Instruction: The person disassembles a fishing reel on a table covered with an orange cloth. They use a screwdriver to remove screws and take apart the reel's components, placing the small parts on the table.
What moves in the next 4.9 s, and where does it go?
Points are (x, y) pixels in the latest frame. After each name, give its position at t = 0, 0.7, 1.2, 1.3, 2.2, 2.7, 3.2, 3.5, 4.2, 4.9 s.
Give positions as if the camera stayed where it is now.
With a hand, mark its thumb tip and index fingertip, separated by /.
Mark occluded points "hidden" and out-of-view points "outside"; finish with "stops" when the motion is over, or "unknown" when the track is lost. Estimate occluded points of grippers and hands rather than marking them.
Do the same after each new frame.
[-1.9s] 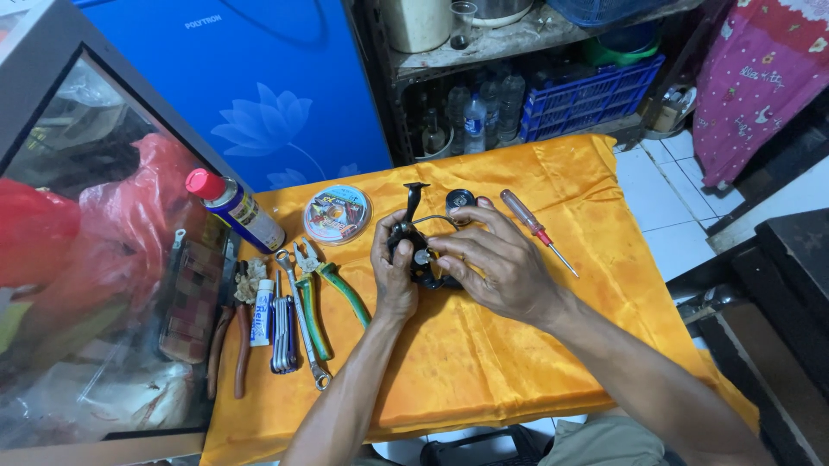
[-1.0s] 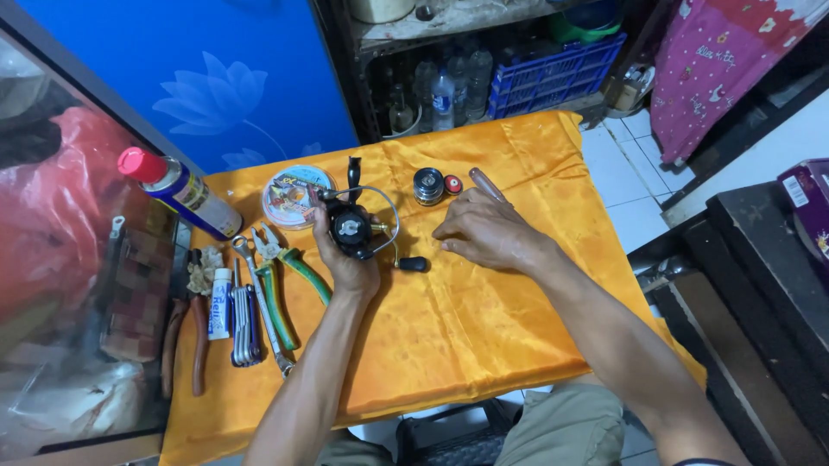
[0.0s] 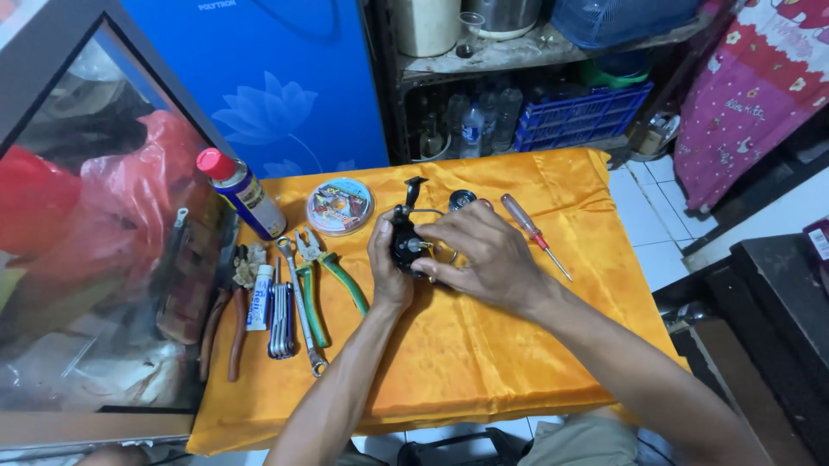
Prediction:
black spinning fishing reel: (407, 242) (410, 244) (414, 250) (415, 250) (417, 249) (399, 243) (377, 235) (379, 238) (379, 239) (387, 245)
small silver washer: (413, 245) (416, 248) (418, 254) (419, 256) (427, 254) (458, 236) (478, 260) (474, 276) (490, 256) (496, 261)
left hand: (385, 223)/(410, 209) (390, 225)/(411, 208) (393, 226)/(411, 208) (395, 227)/(413, 208) (395, 226)/(412, 206) (372, 222)/(396, 208) (344, 219)/(376, 201) (348, 220)/(380, 205) (347, 216)/(381, 211) (354, 224)/(384, 219)
right hand: (417, 265)/(417, 231) (414, 257)/(410, 239) (422, 267)/(411, 254) (428, 267)/(415, 253) (431, 258)/(431, 248) (459, 240)/(459, 225) (476, 267)/(476, 250) (474, 285)/(474, 273) (492, 263)/(490, 252) (506, 256)/(497, 247)

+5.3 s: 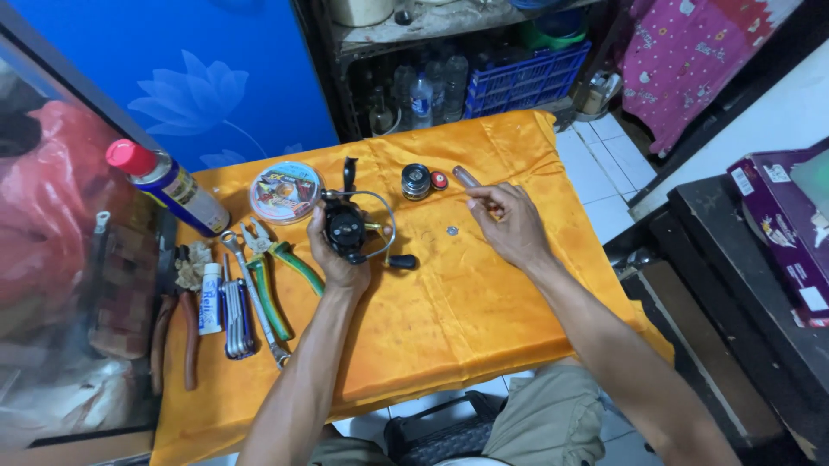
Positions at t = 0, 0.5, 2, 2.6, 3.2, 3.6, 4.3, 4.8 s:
black spinning fishing reel: (346, 228) (350, 229) (363, 230) (362, 234) (357, 238) (338, 230) (349, 232) (356, 237)
screwdriver with clear and red handle: (470, 183) (484, 199) (412, 154) (404, 153) (404, 229) (470, 224) (433, 226) (424, 226)
left hand: (311, 206)/(342, 197) (318, 210)/(353, 196) (337, 211)/(369, 183) (335, 212)/(371, 198) (335, 212)/(362, 185) (316, 207)/(344, 185) (322, 210)/(366, 182) (332, 217)/(368, 188)
right hand: (472, 207)/(468, 192) (490, 208)/(492, 198) (440, 149)/(407, 140) (426, 153)/(403, 146) (413, 224)/(401, 211) (478, 225)/(472, 205) (437, 234)/(440, 215) (430, 241)/(430, 226)

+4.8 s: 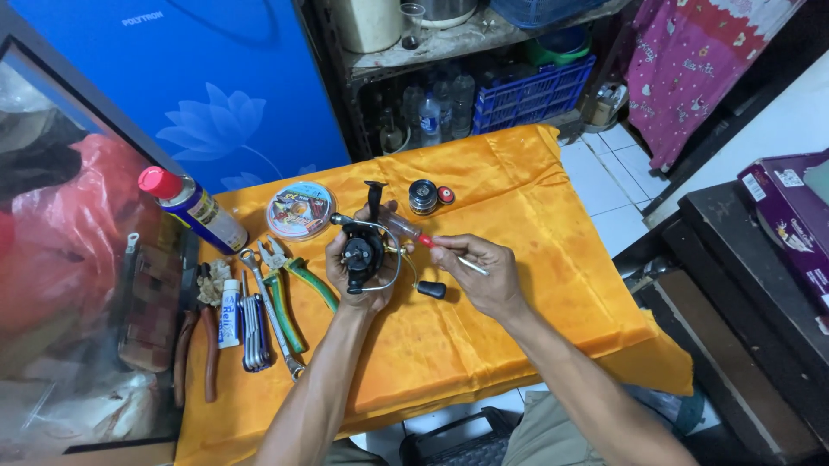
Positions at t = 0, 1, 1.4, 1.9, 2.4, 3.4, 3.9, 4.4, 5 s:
black spinning fishing reel: (364, 252) (398, 267) (397, 264) (415, 267) stops
screwdriver with clear and red handle: (422, 239) (445, 213) (499, 192) (488, 226) (460, 210) (440, 221) (444, 216) (448, 223) (435, 234)
left hand: (340, 234)/(374, 205) (379, 239)/(413, 205) (381, 245)/(414, 217) (414, 241)/(430, 236) (418, 243)/(436, 235) (415, 245)/(432, 236) (418, 245)/(433, 240) (420, 243)/(437, 234) (419, 239)/(429, 240)
right hand: (435, 254)/(434, 240) (456, 233)/(447, 215) (503, 200)/(487, 197) (511, 216)/(474, 176) (492, 191)/(446, 183) (429, 229)/(434, 191) (437, 229)/(445, 170) (447, 237)/(447, 205) (440, 229)/(434, 215)

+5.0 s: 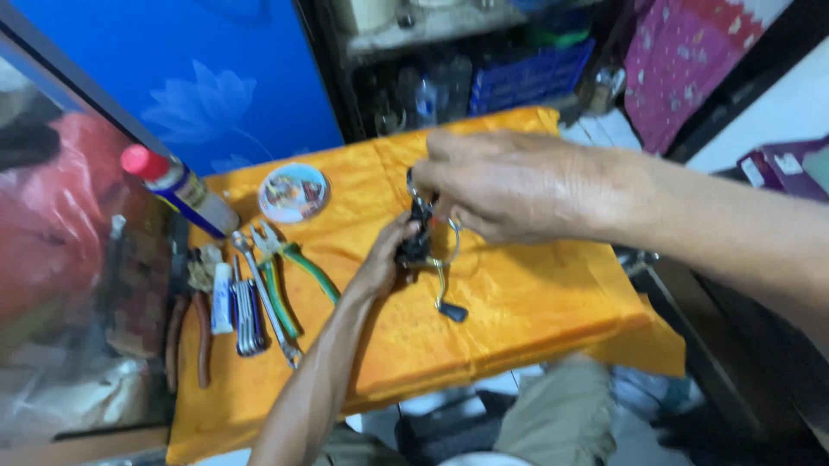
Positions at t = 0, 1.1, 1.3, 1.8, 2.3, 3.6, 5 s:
black spinning fishing reel: (413, 246) (407, 246) (409, 245) (408, 243) (405, 242) (407, 243) (393, 240)
screwdriver with clear and red handle: (438, 215) hidden hidden (457, 224) (562, 125) (485, 161) (529, 137)
left hand: (418, 222)/(428, 224) (399, 220)/(421, 218) (400, 221)/(423, 223) (399, 223)/(422, 220) (395, 223)/(419, 221) (398, 218)/(422, 215) (381, 219)/(413, 204)
right hand: (444, 210)/(437, 195) (452, 201)/(460, 212) (446, 201)/(441, 201) (454, 219)/(464, 195) (581, 131)/(556, 153) (490, 215)/(499, 209) (556, 150)/(562, 144)

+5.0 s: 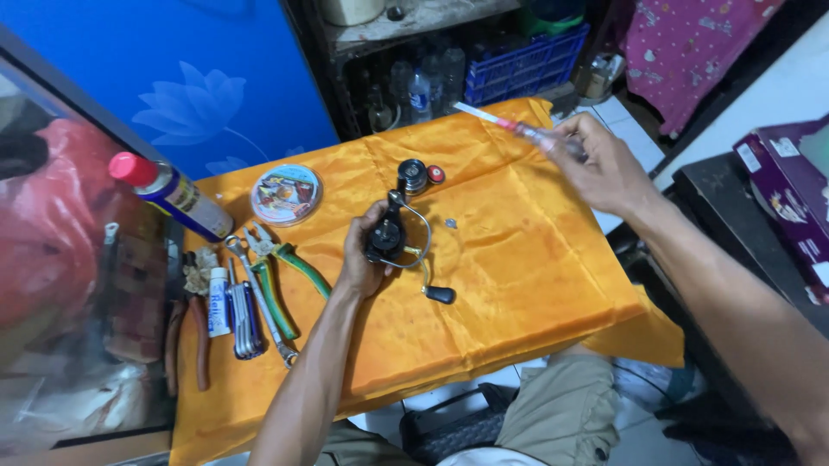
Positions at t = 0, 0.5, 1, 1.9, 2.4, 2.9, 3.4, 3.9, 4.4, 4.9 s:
screwdriver with clear and red handle: (518, 129) (419, 205) (399, 208) (393, 208) (394, 203) (393, 199) (390, 202) (378, 233) (382, 228) (385, 218)
left hand: (372, 216)/(404, 200) (382, 221)/(408, 199) (385, 220)/(410, 203) (389, 221)/(411, 208) (390, 222)/(410, 203) (386, 226)/(409, 206) (387, 225)/(411, 204) (383, 223)/(399, 234) (381, 223)/(405, 227) (384, 220)/(407, 217)
right hand: (545, 142)/(552, 135) (434, 206)/(434, 190) (399, 212)/(418, 193) (404, 197)/(419, 183) (399, 202)/(413, 182) (415, 192)/(403, 178) (399, 201)/(399, 196) (398, 226)/(380, 211) (372, 219)/(411, 186) (405, 186)/(380, 192)

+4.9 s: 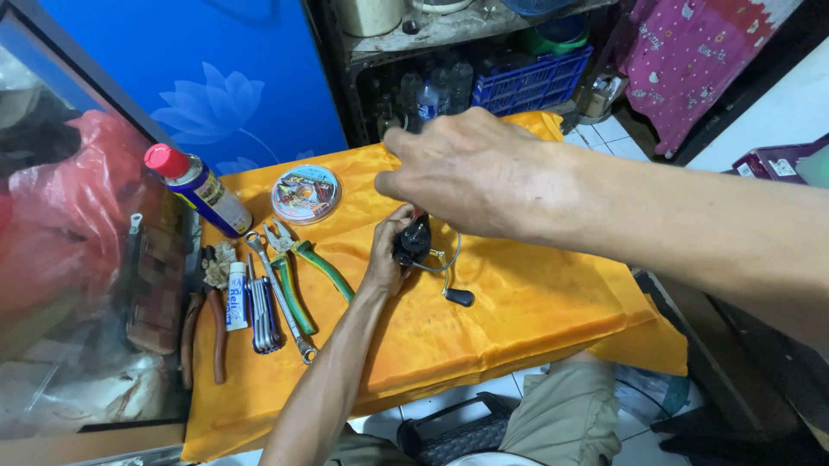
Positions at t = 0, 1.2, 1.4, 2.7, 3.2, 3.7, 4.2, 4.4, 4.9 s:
screwdriver with clear and red handle: (418, 212) (405, 227) (401, 230) (466, 174) (543, 200) (544, 231) (551, 230) stops
tiny metal screw: hidden hidden hidden hidden (456, 220) (470, 240) (471, 238) (471, 238) (471, 228)
left hand: (407, 218)/(429, 217) (408, 219)/(428, 205) (408, 219)/(428, 205) (408, 222)/(429, 203) (399, 221)/(421, 200) stops
right hand: (440, 182)/(415, 187) (442, 180)/(454, 182) (431, 177)/(442, 183) (473, 178)/(493, 156) (529, 215)/(529, 206) (539, 250)/(537, 242) (499, 255)/(502, 233) (467, 246)/(470, 227) (470, 233)/(467, 226)

